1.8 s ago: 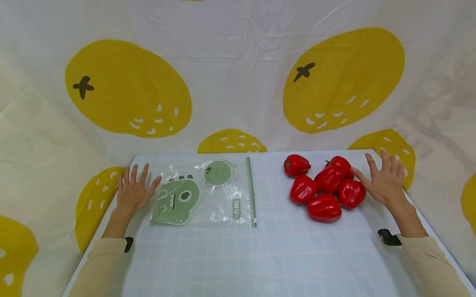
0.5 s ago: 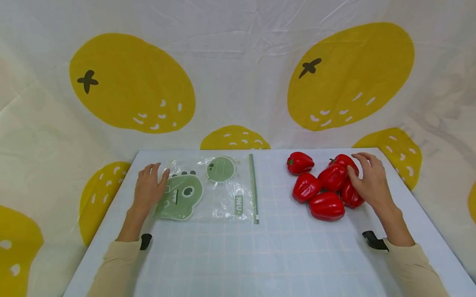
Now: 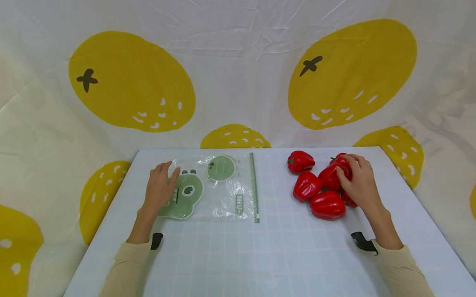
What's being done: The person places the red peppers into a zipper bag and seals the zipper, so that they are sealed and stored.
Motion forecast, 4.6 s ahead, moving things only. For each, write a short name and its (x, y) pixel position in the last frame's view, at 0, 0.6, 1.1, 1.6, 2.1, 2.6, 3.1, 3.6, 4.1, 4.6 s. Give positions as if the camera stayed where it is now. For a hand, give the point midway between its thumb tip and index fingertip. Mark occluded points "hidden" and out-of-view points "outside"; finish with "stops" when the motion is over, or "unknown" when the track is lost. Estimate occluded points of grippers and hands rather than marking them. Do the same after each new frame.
left hand: (171, 166) (187, 165) (200, 165) (212, 165) (224, 167) (233, 173) (242, 178) (249, 184) (252, 187) (252, 188)
right hand: (341, 165) (327, 169) (312, 168) (297, 169) (283, 171) (272, 172) (266, 171) (262, 174) (257, 177) (255, 180)

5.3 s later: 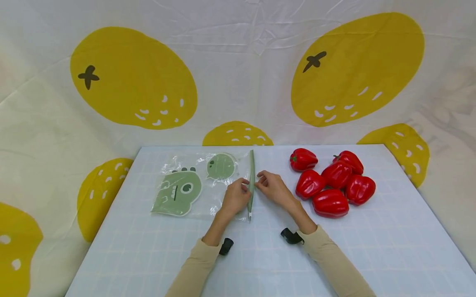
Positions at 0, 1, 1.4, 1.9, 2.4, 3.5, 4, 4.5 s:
clear zipper bag with green dinosaur print: (205, 185) (198, 186) (195, 185) (195, 184) (197, 184) stops
left hand: (248, 190) (239, 192) (235, 193) (229, 192) (224, 189) (217, 182) (224, 180) (226, 179)
right hand: (256, 182) (245, 188) (243, 188) (245, 189) (247, 189) (248, 189) (251, 187) (266, 180)

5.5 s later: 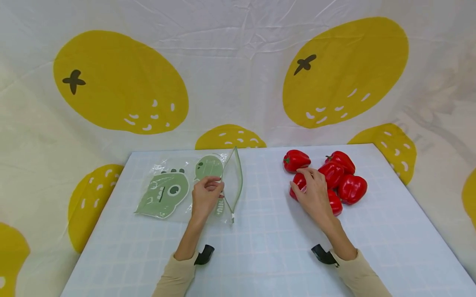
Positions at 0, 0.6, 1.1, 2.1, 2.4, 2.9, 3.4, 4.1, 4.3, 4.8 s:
red bell pepper: (300, 185) (301, 185) (299, 185) (283, 174) (274, 169) (261, 165) (250, 163) (239, 168) (239, 169) (237, 174)
right hand: (294, 181) (306, 182) (301, 184) (285, 172) (276, 167) (263, 163) (252, 160) (241, 164) (240, 166) (237, 171)

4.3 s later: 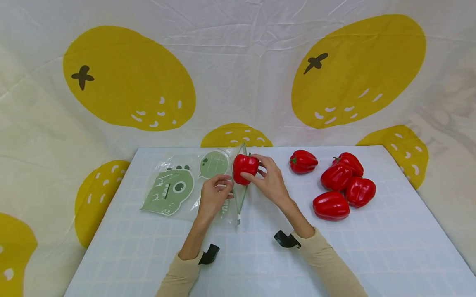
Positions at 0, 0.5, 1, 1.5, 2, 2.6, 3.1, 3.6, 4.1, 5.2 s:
red bell pepper: (245, 168) (244, 174) (243, 175) (244, 176) (246, 176) (238, 175) (234, 173) (228, 174) (224, 175) (222, 172)
left hand: (231, 182) (232, 181) (233, 184) (232, 180) (235, 180) (236, 188) (236, 192) (237, 191) (239, 189) (239, 186)
right hand: (246, 165) (244, 171) (241, 172) (242, 173) (245, 172) (241, 173) (237, 173) (232, 170) (230, 170) (250, 167)

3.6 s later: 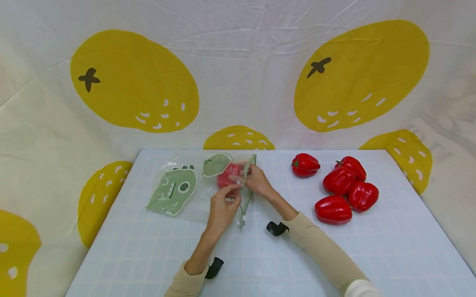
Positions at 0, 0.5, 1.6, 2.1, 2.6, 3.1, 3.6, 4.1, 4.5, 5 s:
red bell pepper with green stem: (306, 165) (306, 165) (306, 165) (306, 165) (306, 165) (305, 165) (303, 166) (302, 166) (295, 166) (285, 162)
right hand: (234, 172) (232, 173) (252, 169) (268, 163) (285, 161) (296, 161) (299, 163) (299, 163) (294, 160) (286, 157)

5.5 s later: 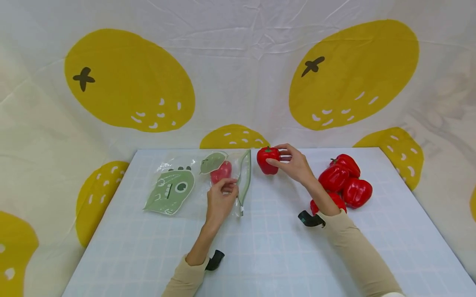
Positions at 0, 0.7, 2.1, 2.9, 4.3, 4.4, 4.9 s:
red bell pepper: (221, 172) (221, 172) (221, 172) (216, 175) (205, 181) (203, 181) (200, 183)
red bell pepper with green stem: (269, 160) (254, 165) (242, 171) (238, 170) (228, 169) (226, 169) (220, 172)
right hand: (272, 154) (259, 159) (246, 166) (244, 164) (235, 168) (234, 168) (228, 170)

